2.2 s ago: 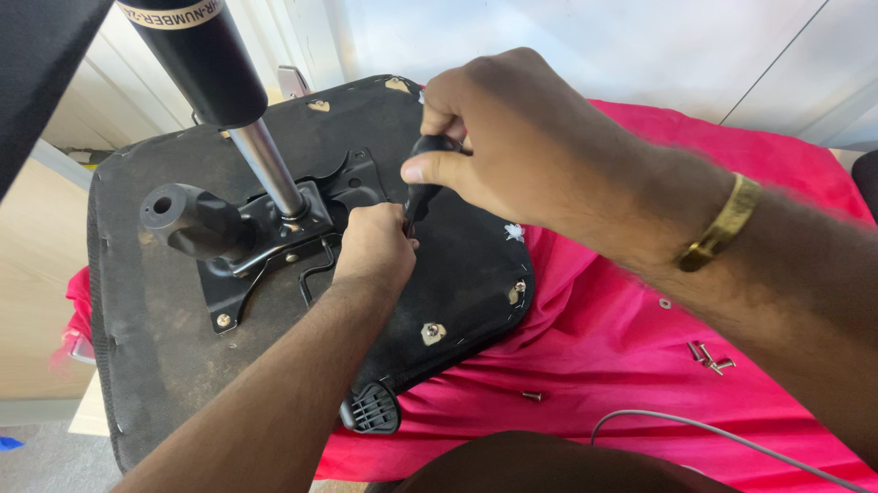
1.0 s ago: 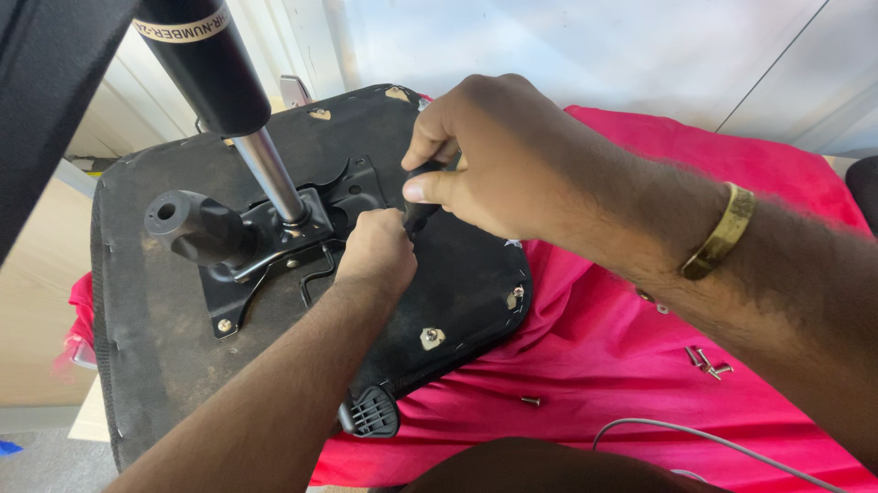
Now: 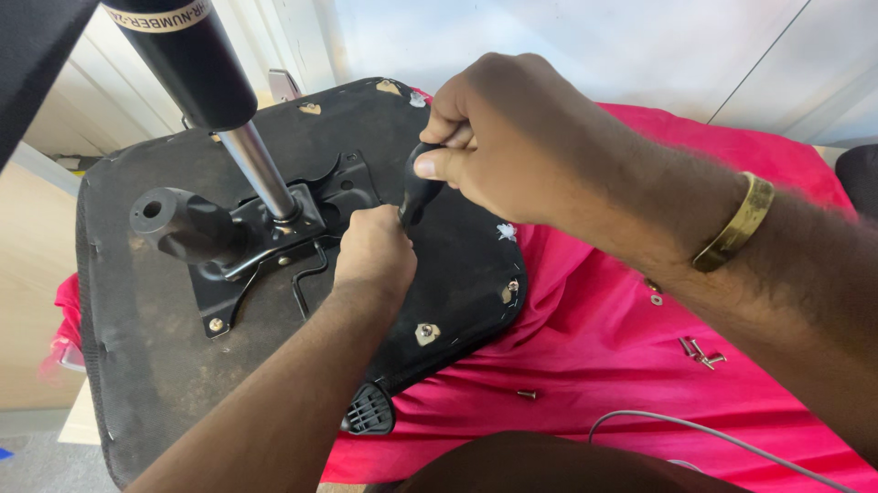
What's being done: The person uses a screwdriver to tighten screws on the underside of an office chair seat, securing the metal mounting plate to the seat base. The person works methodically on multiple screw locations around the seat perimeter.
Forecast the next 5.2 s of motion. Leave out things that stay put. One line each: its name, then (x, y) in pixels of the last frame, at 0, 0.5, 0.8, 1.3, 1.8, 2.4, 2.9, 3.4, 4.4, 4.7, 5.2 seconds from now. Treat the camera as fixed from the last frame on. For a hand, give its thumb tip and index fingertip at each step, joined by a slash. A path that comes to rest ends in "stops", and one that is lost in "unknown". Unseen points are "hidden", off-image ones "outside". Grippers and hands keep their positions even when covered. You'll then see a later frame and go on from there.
black-handled screwdriver: (414, 203) (411, 207) (418, 202) (415, 208) (419, 213) (416, 215) (414, 236) (418, 212) (416, 209) (414, 215) (409, 212)
right hand: (426, 169)/(430, 148) (431, 187)/(413, 156) (424, 180)/(452, 154) (421, 186)/(420, 153) (418, 199)/(434, 163) (425, 207)/(464, 182) (416, 249)/(384, 236) (408, 192)/(422, 175) (418, 185)/(419, 162) (418, 207)/(425, 175) (420, 198)/(459, 178)

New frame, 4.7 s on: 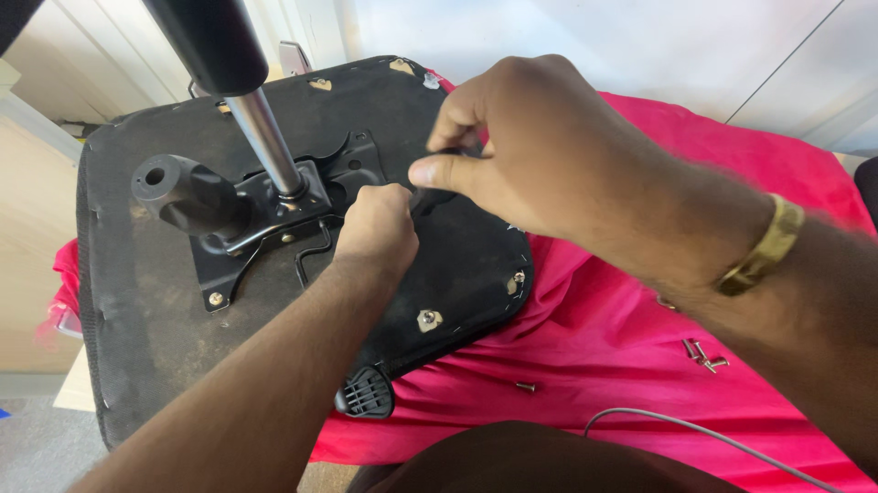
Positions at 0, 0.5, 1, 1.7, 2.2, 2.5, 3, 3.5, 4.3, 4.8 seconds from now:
black-handled screwdriver: (425, 199) (421, 195) (423, 198) (417, 200) (421, 190) (402, 173) (423, 195) (416, 201) stops
right hand: (433, 189)/(441, 156) (435, 180)/(475, 161) (428, 171)/(447, 154) (414, 182)/(424, 156) (414, 150)/(495, 182) (429, 159)/(429, 125) (442, 184)/(430, 153) (391, 181)/(442, 163) (432, 189)/(424, 155) (440, 207)/(415, 174)

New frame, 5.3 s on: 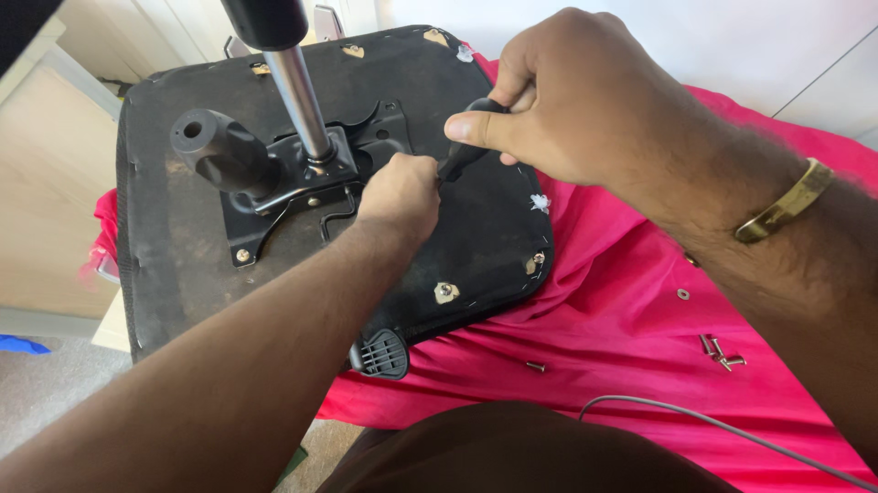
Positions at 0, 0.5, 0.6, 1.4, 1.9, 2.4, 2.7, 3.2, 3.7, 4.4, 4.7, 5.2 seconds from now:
black-handled screwdriver: (457, 159) (457, 156) (460, 153) (442, 163) (431, 164) (442, 165) (450, 174) (455, 170) (464, 160) (437, 203) hidden hidden
left hand: (431, 190)/(432, 188) (438, 204)/(438, 196) (441, 204)/(438, 196) (431, 191)/(432, 185) (435, 197)/(434, 195) (440, 193)/(441, 197) (438, 201)/(439, 198) (437, 201)/(437, 204) (440, 210)/(432, 204) (438, 202)/(436, 203) stops
right hand: (466, 133)/(511, 126) (466, 130)/(491, 96) (463, 116)/(503, 94) (424, 148)/(457, 99) (420, 180)/(442, 131) (451, 179)/(440, 138) (448, 162)/(473, 122) (465, 162)/(472, 112) (457, 163)/(491, 125) (452, 223)/(496, 184) (442, 155)/(500, 162) (472, 189)/(502, 169)

